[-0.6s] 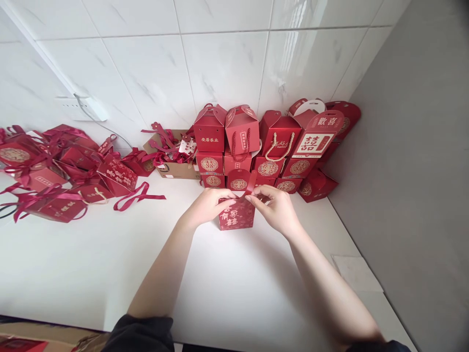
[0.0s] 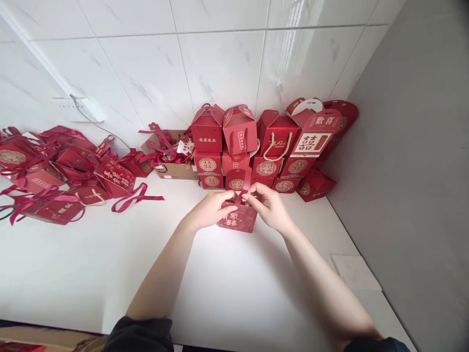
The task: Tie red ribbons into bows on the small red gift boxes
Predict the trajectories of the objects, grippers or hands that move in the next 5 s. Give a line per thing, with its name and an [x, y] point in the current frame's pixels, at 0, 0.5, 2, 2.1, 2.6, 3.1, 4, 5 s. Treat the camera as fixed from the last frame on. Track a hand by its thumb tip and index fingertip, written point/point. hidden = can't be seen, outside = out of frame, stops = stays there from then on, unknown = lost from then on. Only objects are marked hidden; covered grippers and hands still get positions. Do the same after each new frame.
short red ribbon strap: [248, 182] [248, 181] [241, 182] [244, 182] [246, 183] [264, 187] [249, 194] [251, 192]
left hand: [236, 206]/[237, 208] [235, 199]/[239, 200] [237, 195]/[239, 199] [238, 196]/[240, 199] [241, 197]/[241, 200] [236, 198]/[234, 183] [243, 206]/[240, 209] [242, 202]/[251, 197]
right hand: [245, 195]/[248, 200] [247, 194]/[249, 198] [243, 203]/[243, 203] [244, 203]/[243, 203] [246, 201]/[251, 198] [252, 200]/[254, 201] [253, 207]/[252, 211] [253, 203]/[250, 206]

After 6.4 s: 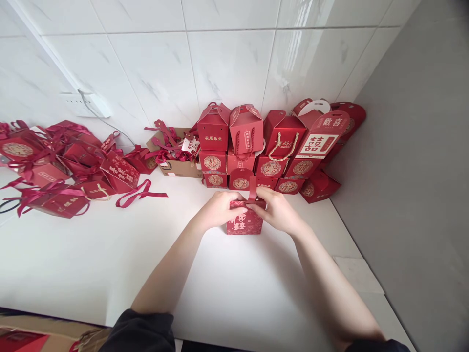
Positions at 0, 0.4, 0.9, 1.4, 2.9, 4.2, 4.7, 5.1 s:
red floral gift box with gold characters: [244, 218] [245, 219] [245, 220] [241, 220] [243, 218] [244, 221] [244, 215] [249, 228]
short red ribbon strap: [252, 188] [251, 191] [251, 193] [248, 194] [255, 203] [241, 207] [242, 198] [244, 198]
left hand: [246, 208]/[247, 208] [245, 207]/[241, 210] [246, 208]/[241, 213] [241, 202]/[240, 192] [242, 204]/[246, 196] [240, 205]/[237, 214] [236, 198]/[230, 207] [238, 201]/[230, 211]

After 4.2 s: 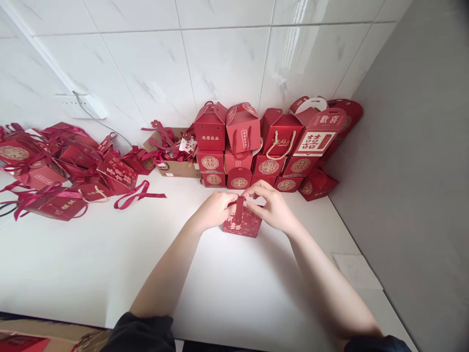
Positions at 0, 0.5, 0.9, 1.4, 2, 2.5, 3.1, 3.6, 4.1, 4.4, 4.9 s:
red floral gift box with gold characters: [243, 220] [242, 214] [247, 228] [245, 229] [245, 231] [245, 226] [242, 224] [243, 226] [245, 225] [246, 230] [249, 239]
short red ribbon strap: [240, 206] [240, 198] [242, 197] [240, 196] [240, 196] [241, 196] [241, 201] [244, 198] [247, 197] [248, 204] [252, 215]
left hand: [238, 204]/[235, 213] [234, 198]/[228, 207] [236, 201]/[227, 210] [233, 203]/[224, 208] [235, 202]/[225, 210] [239, 204]/[233, 212] [238, 213]/[234, 219] [242, 208]/[240, 214] [244, 207]/[236, 216] [243, 213]/[231, 220] [244, 222]/[241, 226]
right hand: [248, 202]/[245, 199] [249, 205]/[249, 207] [251, 201]/[250, 202] [249, 199]/[247, 200] [249, 199]/[249, 199] [248, 198]/[247, 199] [246, 206]/[248, 209] [249, 203]/[251, 206] [250, 202]/[252, 202] [258, 214]/[258, 217] [260, 222]/[260, 226]

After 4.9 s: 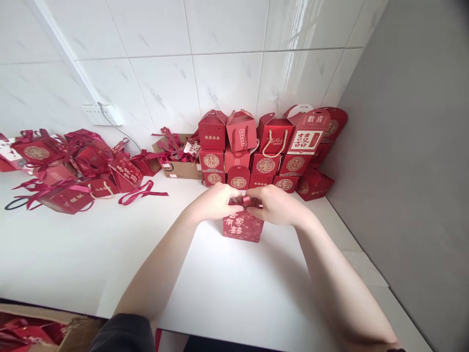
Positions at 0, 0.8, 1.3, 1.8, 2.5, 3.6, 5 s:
red floral gift box with gold characters: [243, 223] [243, 230] [242, 230] [246, 210] [246, 214] stops
short red ribbon strap: [246, 200] [242, 195] [239, 200] [247, 187] [249, 189] [249, 190] [246, 192]
left hand: [239, 207]/[236, 212] [239, 213]/[237, 218] [238, 214]/[236, 213] [244, 195]/[243, 197] [245, 198]/[243, 202] stops
right hand: [254, 208]/[254, 210] [243, 204]/[243, 206] [244, 207]/[249, 212] [253, 192]/[256, 198] [254, 198]/[250, 200] [255, 197]/[251, 199] [251, 197]/[254, 203]

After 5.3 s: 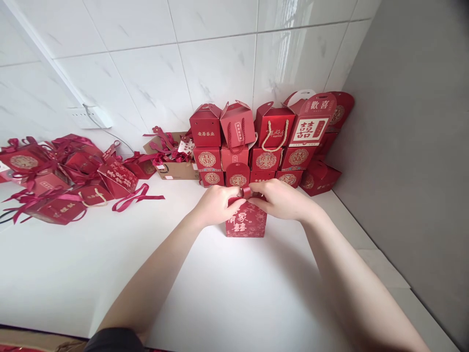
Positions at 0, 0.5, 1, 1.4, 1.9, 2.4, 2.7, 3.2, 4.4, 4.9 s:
red floral gift box with gold characters: [245, 219] [244, 221] [242, 232] [238, 233] [241, 219] [240, 231] [242, 222] [244, 223] [243, 226] [239, 224]
short red ribbon strap: [247, 193] [242, 195] [241, 205] [236, 203] [234, 197] [237, 200] [247, 194] [241, 196] stops
left hand: [243, 200]/[242, 203] [241, 207]/[241, 208] [239, 214]/[235, 222] [235, 216]/[235, 218] [239, 206]/[235, 208] [241, 212]/[239, 212] [242, 196]/[221, 207] [240, 213]/[236, 213] [242, 209]/[243, 210] [236, 207]/[234, 211]
right hand: [253, 198]/[257, 203] [251, 203]/[255, 206] [253, 212]/[252, 219] [258, 208]/[249, 213] [255, 202]/[251, 206] [251, 209]/[248, 213] [252, 202]/[247, 204] [259, 198]/[242, 197] [250, 206]/[254, 212] [250, 204]/[249, 209]

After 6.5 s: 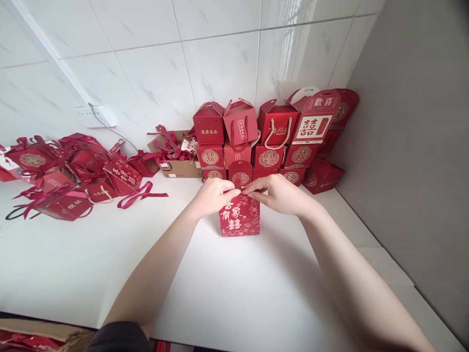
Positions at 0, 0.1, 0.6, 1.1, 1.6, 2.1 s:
red floral gift box with gold characters: [240, 214] [240, 215] [241, 219] [240, 223] [238, 225] [222, 210]
short red ribbon strap: [242, 191] [242, 191] [241, 191] [241, 198] [239, 199] [219, 186]
left hand: [240, 191]/[223, 198] [240, 192]/[223, 198] [240, 203]/[242, 198] [236, 206]/[226, 211] [229, 214]/[225, 213] [214, 198]/[215, 191]
right hand: [253, 193]/[240, 196] [253, 194]/[241, 197] [252, 202]/[248, 199] [248, 205]/[249, 208] [255, 187]/[257, 195] [257, 195]/[259, 200]

